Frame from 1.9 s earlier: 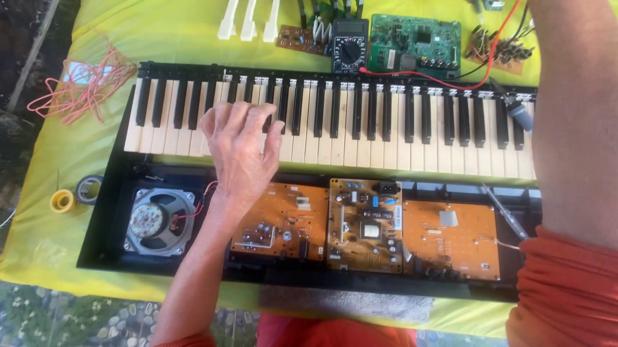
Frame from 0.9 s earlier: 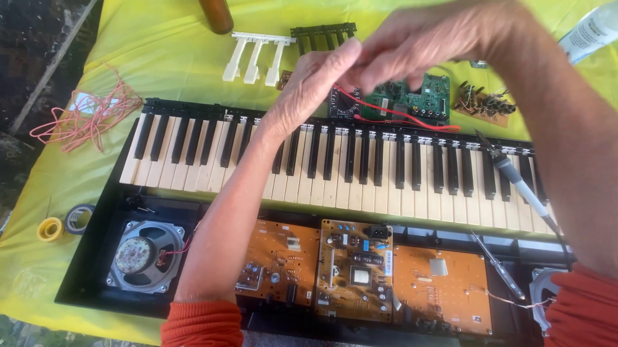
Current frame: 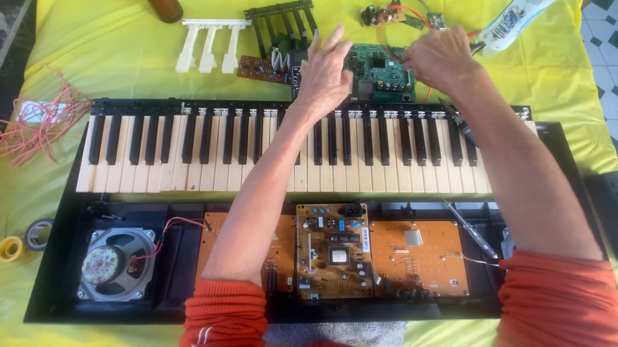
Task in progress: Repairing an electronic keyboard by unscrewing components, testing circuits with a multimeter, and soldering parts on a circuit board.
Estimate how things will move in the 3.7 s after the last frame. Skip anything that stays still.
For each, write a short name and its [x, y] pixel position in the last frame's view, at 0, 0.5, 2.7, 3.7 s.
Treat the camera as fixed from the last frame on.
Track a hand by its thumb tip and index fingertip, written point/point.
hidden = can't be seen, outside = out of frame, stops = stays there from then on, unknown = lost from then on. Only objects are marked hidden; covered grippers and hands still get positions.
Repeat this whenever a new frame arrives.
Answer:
yellow solder spool: [11, 249] [11, 249] [239, 198] [198, 289]
grey soldering iron: [466, 130] [466, 130] [466, 130] [495, 152]
red and black multimeter test leads: [394, 52] [377, 57] [375, 85] [375, 85]
left hand: [342, 71]/[353, 41] [293, 104]/[303, 94] [245, 222]/[241, 172] [213, 312]/[202, 270]
right hand: [405, 67]/[413, 66] [386, 75]/[393, 84] outside [526, 180]/[526, 181]

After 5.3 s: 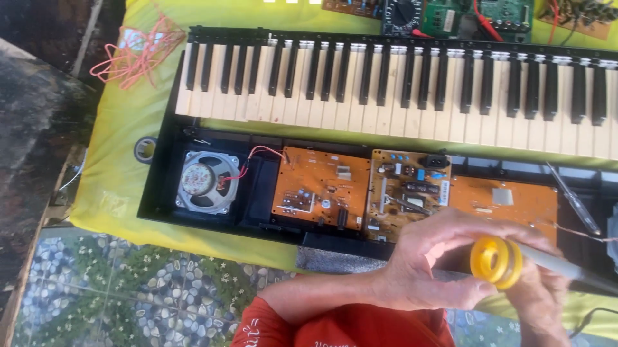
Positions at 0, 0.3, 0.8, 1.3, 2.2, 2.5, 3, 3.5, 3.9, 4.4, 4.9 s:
yellow solder spool: [495, 261] [437, 217] [382, 169] [396, 152] [393, 160] [387, 160] [392, 178] [386, 182] [387, 183] stops
grey soldering iron: [539, 257] [602, 213] outside outside [509, 175] [508, 179] [508, 190] [495, 194] [483, 192] [477, 190] [478, 185]
left hand: [491, 286]/[502, 229] [428, 239]/[443, 185] [374, 184]/[390, 155] [397, 173]/[406, 139] [389, 176]/[402, 150] [383, 177]/[399, 150] [386, 192]/[403, 171] [380, 200]/[394, 175] [383, 203]/[392, 180] [389, 207]/[394, 184] [388, 203]/[395, 181]
right hand: [511, 256]/[508, 235] [603, 227]/[580, 211] outside outside [464, 169]/[473, 163] [458, 173]/[465, 167] [462, 179]/[469, 177] [459, 180]/[465, 184] [453, 179]/[461, 180] [450, 178]/[455, 177] [451, 174]/[458, 173]

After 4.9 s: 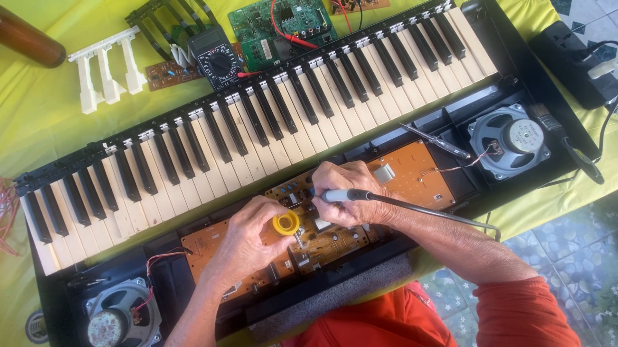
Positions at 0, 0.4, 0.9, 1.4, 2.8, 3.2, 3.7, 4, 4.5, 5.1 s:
grey soldering iron: [337, 196] [337, 195] [349, 202] [340, 197] [337, 199] [337, 199] [339, 197] [343, 194] [339, 197] [339, 196]
left hand: [294, 239]/[287, 219] [292, 236]/[290, 217] [292, 235]/[288, 215] [292, 233]/[291, 213] [289, 238]/[288, 219] [287, 236]/[288, 217] [283, 236]/[287, 216] stops
right hand: [319, 193]/[323, 190] [319, 193]/[324, 189] [325, 198]/[329, 198] [315, 201]/[319, 196] stops

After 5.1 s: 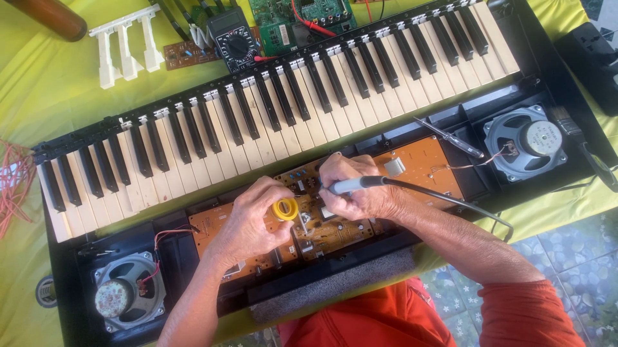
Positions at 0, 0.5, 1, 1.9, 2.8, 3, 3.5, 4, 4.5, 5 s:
yellow solder spool: [286, 208] [285, 206] [289, 208] [295, 206] [294, 207] [293, 211] [295, 221] stops
left hand: [287, 220]/[294, 201] [287, 218]/[294, 199] [290, 219]/[296, 201] [299, 218]/[301, 199] [301, 218]/[298, 199] [299, 223]/[299, 203] [300, 232]/[298, 212] stops

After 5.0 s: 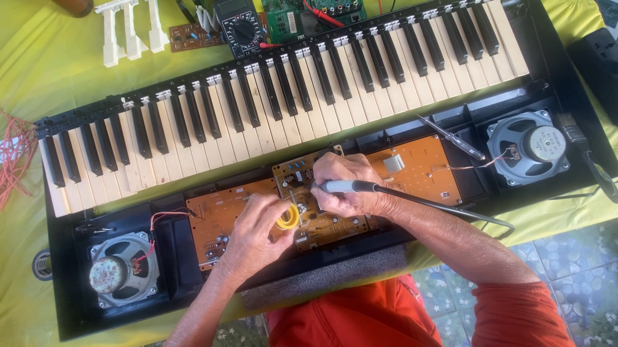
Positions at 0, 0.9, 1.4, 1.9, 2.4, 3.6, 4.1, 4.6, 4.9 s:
yellow solder spool: [288, 216] [287, 215] [288, 214] [283, 213] [284, 212] [282, 199] [292, 178] [295, 183] [295, 185]
grey soldering iron: [339, 186] [343, 187] [342, 187] [343, 187] [343, 188] [358, 175] [365, 165] [361, 165] [356, 168]
left hand: [290, 224]/[291, 205] [290, 224]/[289, 206] [292, 223]/[289, 204] [288, 223]/[286, 202] [288, 223]/[286, 201] [283, 209]/[282, 177] [293, 198]/[289, 161] [297, 199]/[298, 172] [298, 199]/[297, 175]
right hand: [314, 186]/[319, 185] [312, 189]/[318, 186] [312, 188]/[318, 185] [312, 187]/[319, 185] [311, 187]/[318, 186] [323, 175]/[330, 173] [329, 167]/[335, 164] [328, 168]/[334, 163] [323, 173]/[329, 168]

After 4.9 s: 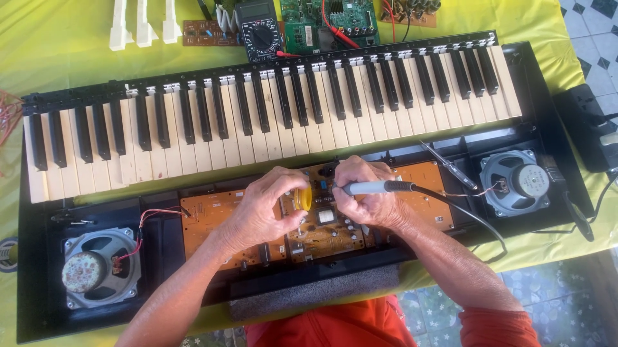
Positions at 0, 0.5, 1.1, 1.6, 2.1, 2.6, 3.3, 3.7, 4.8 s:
left hand: [303, 212]/[308, 187] [304, 210]/[306, 182] [303, 214]/[304, 187] [303, 214]/[301, 189] [302, 211]/[305, 184] [301, 208]/[303, 184] [303, 215]/[304, 194] [302, 216]/[302, 197] [305, 216]/[300, 198]

